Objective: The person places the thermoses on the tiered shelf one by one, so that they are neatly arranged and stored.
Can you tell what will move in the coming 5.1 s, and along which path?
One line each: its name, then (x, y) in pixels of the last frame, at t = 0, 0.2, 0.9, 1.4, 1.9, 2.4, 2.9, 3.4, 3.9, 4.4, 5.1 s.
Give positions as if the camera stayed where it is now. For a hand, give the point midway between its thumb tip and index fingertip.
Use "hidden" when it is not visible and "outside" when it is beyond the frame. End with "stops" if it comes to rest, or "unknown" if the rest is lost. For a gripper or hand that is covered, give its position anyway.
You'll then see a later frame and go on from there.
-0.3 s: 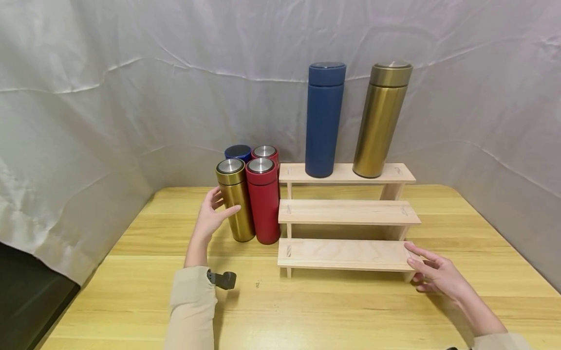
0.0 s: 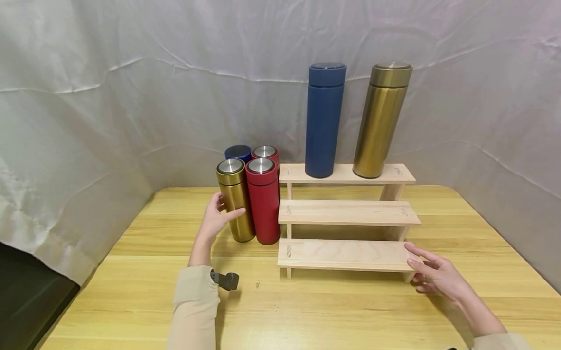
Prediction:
gold thermos: (237, 201) (237, 201) (236, 202) (228, 200) (222, 197) (224, 197) (233, 196) (261, 190) (285, 183) (311, 175) (340, 164)
left hand: (238, 199) (239, 200) (239, 200) (231, 199) (225, 197) (227, 198) (236, 197) (263, 193) (289, 186) (313, 176) (345, 169)

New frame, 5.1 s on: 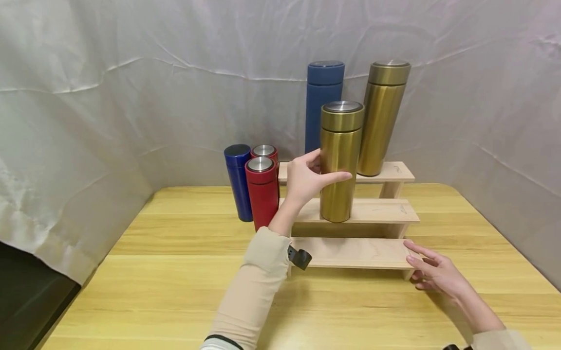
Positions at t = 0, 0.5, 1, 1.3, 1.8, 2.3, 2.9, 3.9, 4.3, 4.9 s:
gold thermos: (339, 162) (354, 156) (372, 159) (385, 161) stops
left hand: (344, 167) (358, 159) (375, 159) (383, 160) (386, 162) (386, 163) (379, 170) (343, 186) (328, 189) (313, 192)

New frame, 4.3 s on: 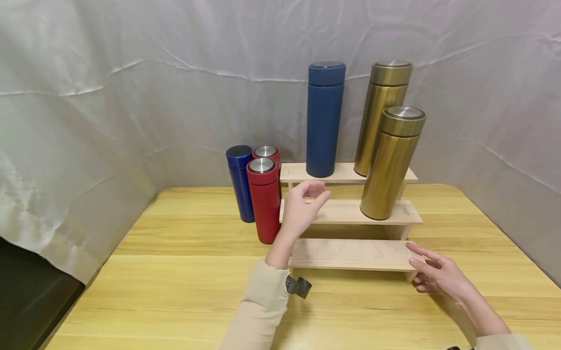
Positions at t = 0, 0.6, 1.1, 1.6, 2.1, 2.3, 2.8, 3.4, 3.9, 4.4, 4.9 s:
left hand: (329, 189) (314, 193) (297, 190) (273, 185) (257, 180) (257, 180) (255, 183) (258, 190) (265, 199) stops

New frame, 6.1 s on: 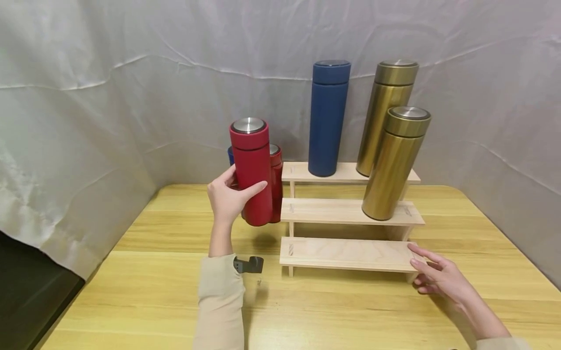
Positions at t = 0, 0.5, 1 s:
matte red thermos: (253, 172) (264, 158) hidden
left hand: (258, 173) (266, 158) unknown

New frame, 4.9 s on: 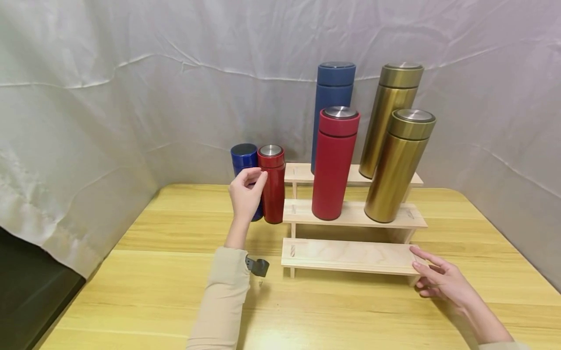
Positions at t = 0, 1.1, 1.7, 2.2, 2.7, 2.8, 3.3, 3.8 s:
left hand: (266, 171) (244, 157) (250, 159) (249, 162) (244, 162) (243, 162) stops

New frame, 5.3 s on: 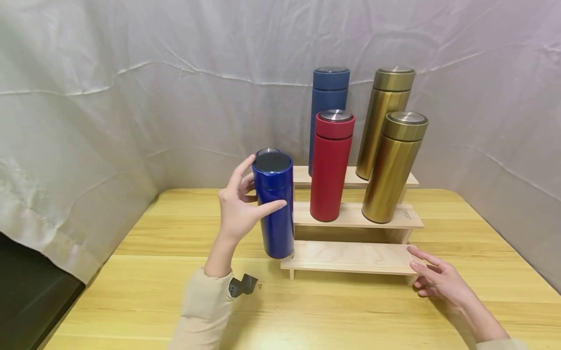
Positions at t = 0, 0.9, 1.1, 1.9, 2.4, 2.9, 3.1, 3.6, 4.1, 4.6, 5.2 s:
glossy blue thermos with black top: (276, 205) (322, 218) (331, 219) (368, 217) (385, 215) (396, 215) stops
left hand: (270, 180) (321, 195) (331, 197) (371, 197) (388, 195) (399, 196) (402, 195) (400, 197) (386, 199) (364, 203) (333, 203)

